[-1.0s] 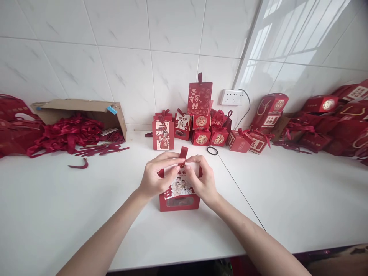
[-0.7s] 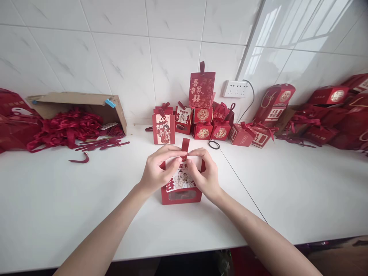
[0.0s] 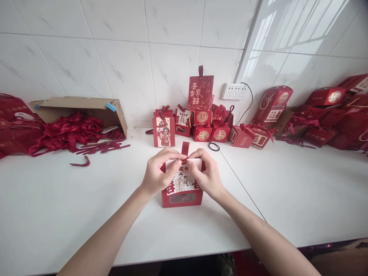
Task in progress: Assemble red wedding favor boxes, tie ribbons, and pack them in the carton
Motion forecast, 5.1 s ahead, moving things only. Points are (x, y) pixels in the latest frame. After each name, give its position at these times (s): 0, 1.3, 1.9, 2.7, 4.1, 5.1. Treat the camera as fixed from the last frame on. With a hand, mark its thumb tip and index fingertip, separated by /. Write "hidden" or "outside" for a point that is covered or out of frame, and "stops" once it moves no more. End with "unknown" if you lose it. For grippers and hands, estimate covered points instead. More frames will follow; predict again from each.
red window favor box with white bride-and-groom panel: (182, 184) (196, 157) (193, 157) (174, 137) (223, 196) outside
left hand: (180, 160)/(187, 159) (189, 171)/(181, 148) (173, 151)/(185, 151) (180, 165)/(159, 140) (199, 226)/(201, 174) (338, 268)/(326, 230)
right hand: (189, 160)/(190, 163) (226, 136)/(217, 138) (205, 142)/(197, 146) (209, 147)/(198, 139) (264, 233)/(240, 184) unknown

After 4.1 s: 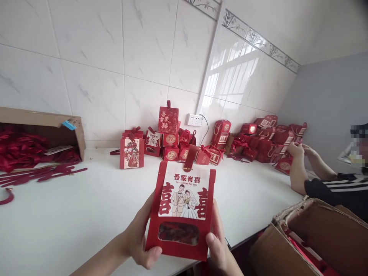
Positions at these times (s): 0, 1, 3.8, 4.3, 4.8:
red window favor box with white bride-and-groom panel: (182, 209) outside (347, 255) hidden hidden
left hand: (162, 246)/(165, 192) (251, 246)/(251, 224) (231, 241)/(232, 249) (228, 248)/(236, 254) (153, 197)/(160, 197)
right hand: (209, 233)/(196, 198) outside (342, 250)/(341, 251) unknown

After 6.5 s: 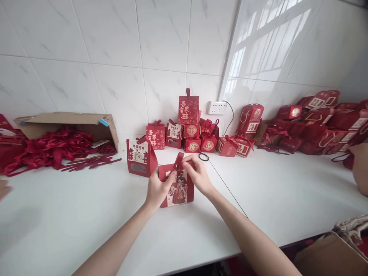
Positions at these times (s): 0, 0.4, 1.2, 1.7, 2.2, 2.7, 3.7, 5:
red favor box with traditional couple illustration: (177, 186) (170, 190) (173, 193) (174, 194) (174, 193) (173, 189) (172, 162) hidden
left hand: (174, 171)/(170, 172) (173, 167)/(169, 164) (169, 171)/(178, 161) (170, 171)/(178, 162) (171, 170)/(170, 157) (165, 171)/(166, 163) (160, 161)/(156, 162) (195, 195)/(193, 200)
right hand: (186, 160)/(184, 164) (175, 175)/(176, 171) (175, 173)/(177, 171) (180, 170)/(176, 170) (178, 170)/(179, 173) (181, 172)/(182, 156) (187, 160)/(186, 161) unknown

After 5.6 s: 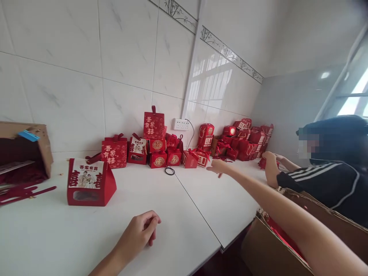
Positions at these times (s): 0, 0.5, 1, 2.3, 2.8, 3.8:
red double-happiness box with ribbon bow: (190, 159) (189, 160) (173, 181) (147, 202) (148, 205) (151, 201)
left hand: (162, 217)/(159, 228) (160, 219)/(158, 228) (151, 204)/(143, 193) (134, 194)/(130, 185) (137, 190)/(133, 186) (142, 186)/(143, 186)
right hand: (206, 168)/(210, 167) (188, 157)/(198, 154) (162, 186)/(172, 175) (158, 196)/(157, 169) (157, 181)/(162, 190) (135, 211)/(126, 213)

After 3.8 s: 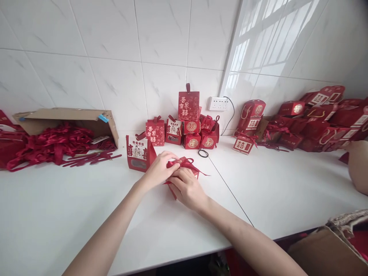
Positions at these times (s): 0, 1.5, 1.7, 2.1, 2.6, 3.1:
red double-happiness box with ribbon bow: (185, 176) (187, 185) (185, 176) stops
left hand: (177, 162)/(179, 163) (177, 166)/(171, 173) (176, 164)/(171, 171) (176, 163)/(169, 172) (173, 165)/(165, 174) (173, 163)/(167, 171)
right hand: (172, 182)/(165, 181) (190, 161)/(199, 170) (194, 163)/(199, 168) (192, 160)/(199, 169) (193, 163)/(200, 169) (195, 165)/(197, 162)

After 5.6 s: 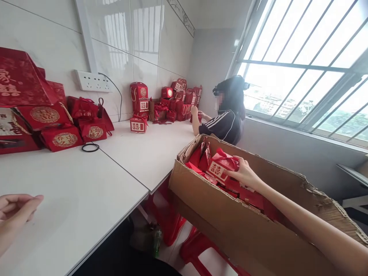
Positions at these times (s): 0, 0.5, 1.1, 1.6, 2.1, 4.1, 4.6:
red double-happiness box with ribbon bow: (222, 166) (195, 165) hidden hidden hidden hidden hidden
right hand: (223, 170)/(230, 158) (195, 164)/(198, 162) (159, 164)/(161, 164) outside (40, 167)/(37, 175) outside unknown

